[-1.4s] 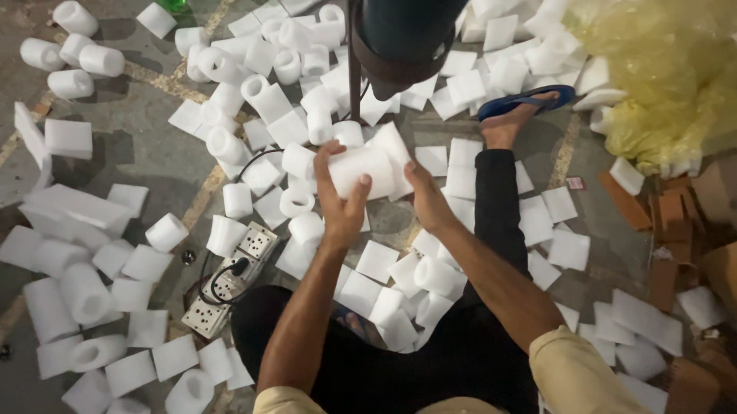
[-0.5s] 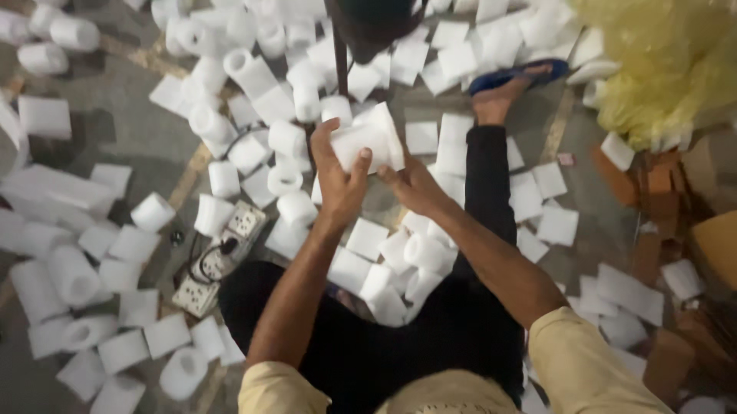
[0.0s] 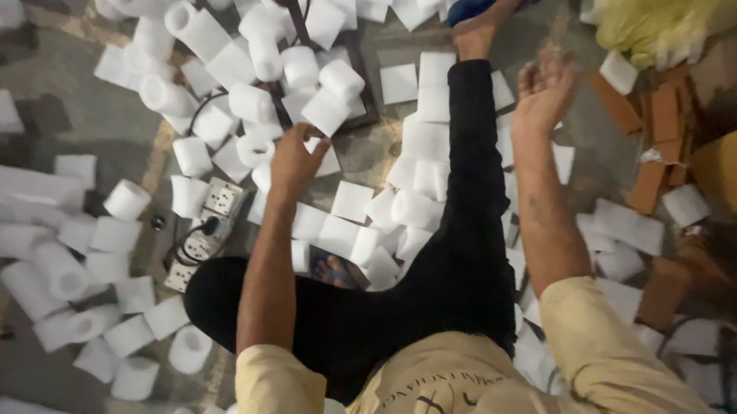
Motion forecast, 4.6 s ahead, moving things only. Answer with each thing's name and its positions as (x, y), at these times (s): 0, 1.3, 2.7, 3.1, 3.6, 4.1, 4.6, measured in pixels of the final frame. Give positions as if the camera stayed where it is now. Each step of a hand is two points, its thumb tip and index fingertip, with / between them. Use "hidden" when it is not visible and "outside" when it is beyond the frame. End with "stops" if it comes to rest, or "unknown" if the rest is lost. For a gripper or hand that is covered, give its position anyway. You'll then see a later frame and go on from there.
white foam tube: hidden (404, 188) (359, 130) (339, 164) (272, 137) (210, 75) (267, 127)
white foam square: hidden (412, 156) (434, 175) (376, 150) (326, 105) (292, 69) (309, 111)
left hand: (328, 141)/(316, 132) (399, 168)/(392, 167) (355, 135)/(330, 88) (357, 186)/(304, 127) (289, 147)/(241, 115) (211, 70)/(176, 51) (294, 143)/(239, 107)
right hand: (544, 66)/(527, 63) (438, 161)/(434, 151) (428, 198)/(444, 144) (382, 173)/(384, 115) (350, 119)/(335, 119) (303, 45)/(299, 46) (326, 134)/(314, 91)

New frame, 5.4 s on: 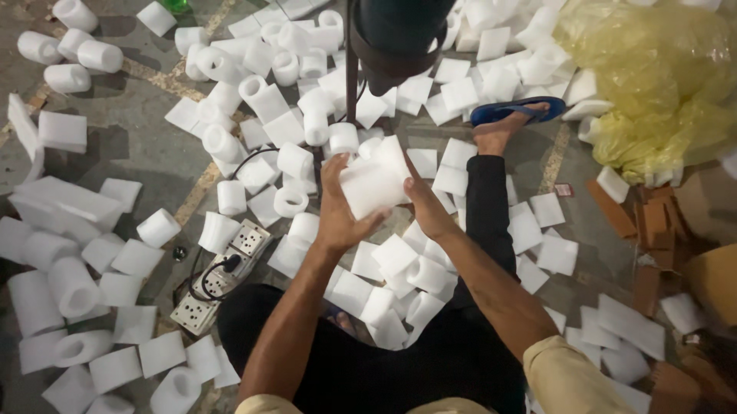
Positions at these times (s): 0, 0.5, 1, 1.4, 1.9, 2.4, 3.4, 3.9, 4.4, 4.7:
white foam tube: (368, 186) (343, 127) (362, 158) hidden hidden hidden hidden hidden hidden hidden
white foam square: (395, 167) (386, 131) (394, 145) hidden hidden hidden hidden hidden hidden hidden
white foam tube: (304, 228) (304, 228) (304, 228) (304, 228) (317, 229) (373, 194) (337, 163) (330, 143) (393, 192) (402, 203)
white foam square: hidden hidden hidden hidden hidden (434, 208) (375, 147) (364, 138) (403, 165) (425, 197)
left hand: (384, 207)/(344, 158) (347, 129)/(321, 105) (375, 169)/(342, 142) (378, 223)/(361, 192) (347, 243)/(313, 212) (384, 208)/(363, 175) (334, 157)/(313, 134) (327, 137)/(296, 118) (376, 226)/(350, 167) (191, 117)/(172, 126)
right hand: (407, 178)/(400, 155) (407, 112)/(383, 111) (391, 176)/(394, 180) (469, 210)/(468, 214) (385, 270)/(391, 240) (428, 223)/(440, 197) (394, 152)/(389, 155) (378, 144)/(368, 139) (408, 176)/(391, 161) (423, 201)/(418, 174)

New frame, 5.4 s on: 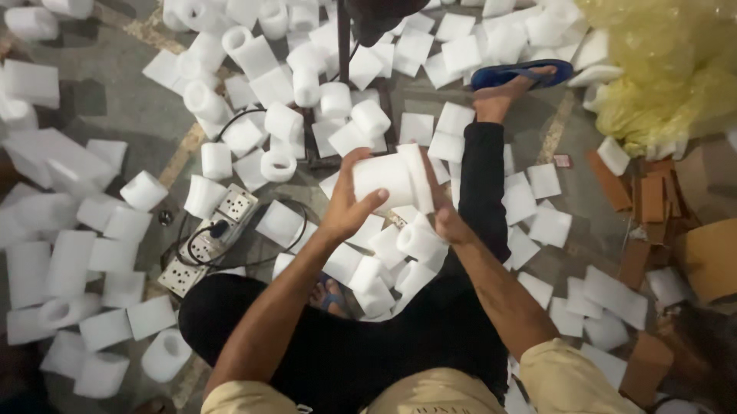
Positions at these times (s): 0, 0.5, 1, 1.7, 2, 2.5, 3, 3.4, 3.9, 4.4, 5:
white foam tube: (382, 182) (343, 129) (315, 72) hidden hidden hidden hidden hidden hidden hidden hidden
white foam square: (416, 178) (383, 119) (367, 82) hidden hidden hidden hidden hidden hidden hidden hidden
short white foam ring: (278, 166) (278, 166) (278, 166) (278, 166) (278, 166) (291, 182) hidden hidden hidden hidden hidden
white foam tube: (283, 122) (283, 122) (283, 122) (283, 122) (283, 122) (283, 122) (282, 114) (213, 93) (230, 116) hidden hidden
white foam tube: (370, 118) (370, 118) (370, 118) (370, 118) (370, 118) (370, 118) (341, 124) (343, 128) (351, 181) (388, 251) hidden
left hand: (387, 192)/(369, 147) (348, 136)/(324, 100) (325, 74)/(296, 50) (335, 202)/(320, 177) (267, 145)/(242, 130) (289, 185)/(281, 171) (282, 123)/(276, 116) (222, 106)/(187, 102) (226, 123)/(218, 111) (331, 224)/(334, 199) (186, 305)/(148, 290)
right hand: (445, 210)/(414, 149) (401, 128)/(382, 117) (385, 74)/(367, 68) (579, 127)/(568, 120) (447, 191)/(442, 182) (385, 131)/(362, 113) (331, 112)/(328, 104) (327, 109)/(326, 103) (344, 162)/(343, 154) (378, 244)/(368, 234) (410, 226)/(397, 216)

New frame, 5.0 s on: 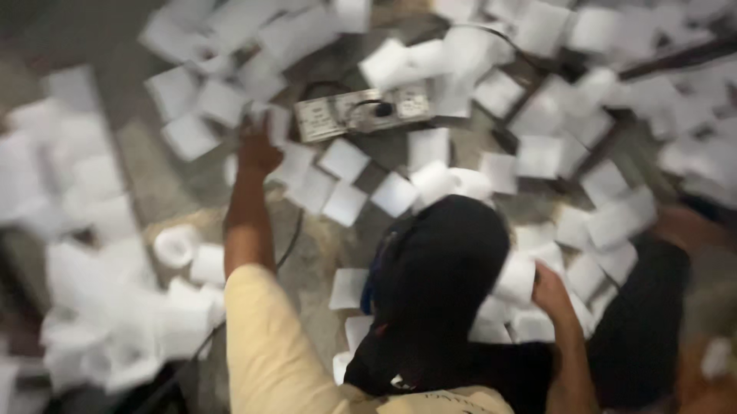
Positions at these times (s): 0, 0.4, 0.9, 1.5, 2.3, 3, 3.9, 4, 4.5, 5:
white foam tube: (252, 174) (252, 174) (252, 174) (374, 177) hidden hidden hidden hidden hidden hidden
long white foam tube: (212, 62) (212, 62) (212, 62) (212, 62) (211, 39) hidden hidden hidden hidden hidden
long white foam roll: (242, 17) (242, 17) (242, 17) (242, 17) (242, 17) outside (524, 265) (537, 262) (533, 288) hidden
left hand: (281, 149)/(265, 108) (288, 132)/(263, 109) (381, 173)/(384, 154) (368, 172)/(368, 158) (253, 26)/(208, 23) (280, 28)/(266, 25) (495, 218)/(489, 193) (498, 227)/(489, 201) (520, 242)/(486, 219) (510, 319)/(506, 275)
right hand: (527, 275)/(521, 254) (480, 216)/(486, 192) (515, 239)/(508, 215) (511, 230)/(515, 217) (412, 7)/outside (393, 18)/(382, 15) (524, 312)/(563, 282) (527, 307)/(559, 272) (530, 308)/(546, 283) (514, 324)/(549, 312)

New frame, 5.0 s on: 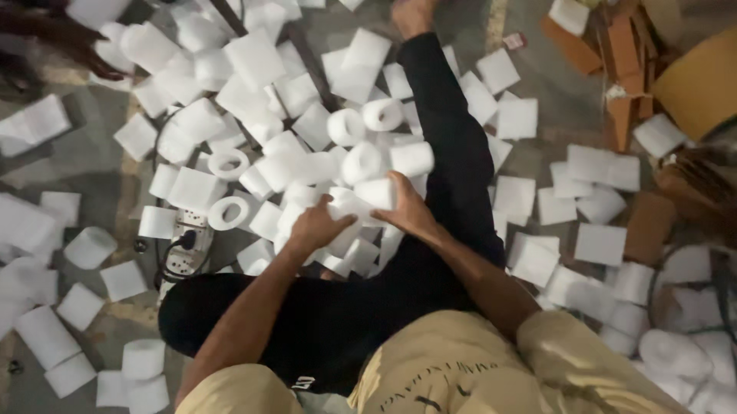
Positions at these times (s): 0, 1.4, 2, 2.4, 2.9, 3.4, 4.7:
white foam tube: hidden (364, 179) (222, 167) (163, 159) (62, 100) (163, 150) (85, 97)
white foam square: hidden (457, 139) (267, 147) (239, 116) (164, 84) (221, 121) (178, 77)
left hand: (358, 224)/(332, 202) (364, 196)/(349, 148) (243, 191)/(179, 138) (188, 175)/(115, 132) (70, 106)/outside (194, 168)/(111, 132) (70, 96)/(34, 74)
right hand: (369, 220)/(383, 177) (455, 159)/(466, 107) (268, 154)/(263, 113) (255, 126)/(241, 116) (166, 56)/(186, 78) (237, 136)/(220, 100) (176, 41)/(165, 59)

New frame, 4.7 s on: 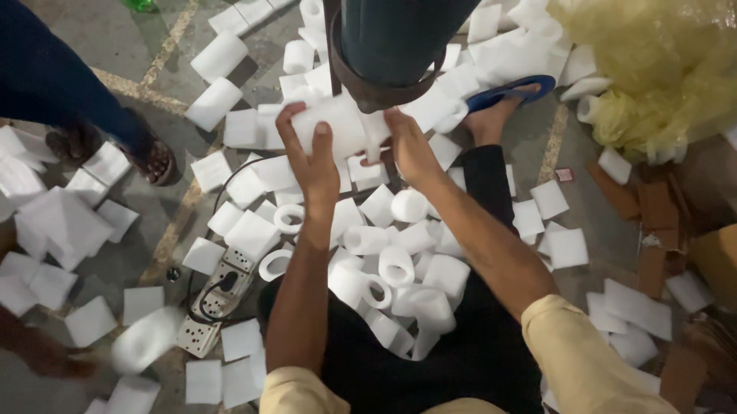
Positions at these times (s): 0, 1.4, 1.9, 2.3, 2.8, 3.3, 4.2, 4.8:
white foam tube: hidden (422, 274) (453, 228) (425, 213) (399, 197) (352, 145) (380, 190) (347, 177)
white foam square: hidden (522, 225) (518, 197) (458, 218) (432, 189) (388, 133) (403, 181) (375, 156)
left hand: (322, 125)/(304, 105) (421, 290)/(425, 258) (438, 230)/(435, 201) (410, 200)/(426, 189) (403, 206)/(379, 174) (357, 146)/(327, 119) (391, 213)/(354, 174) (350, 187)/(322, 154)
right hand: (391, 109)/(366, 119) (514, 236)/(532, 210) (553, 202)/(506, 196) (447, 259)/(462, 199) (438, 201)/(434, 166) (409, 134)/(396, 133) (419, 174)/(396, 162) (394, 164)/(372, 138)

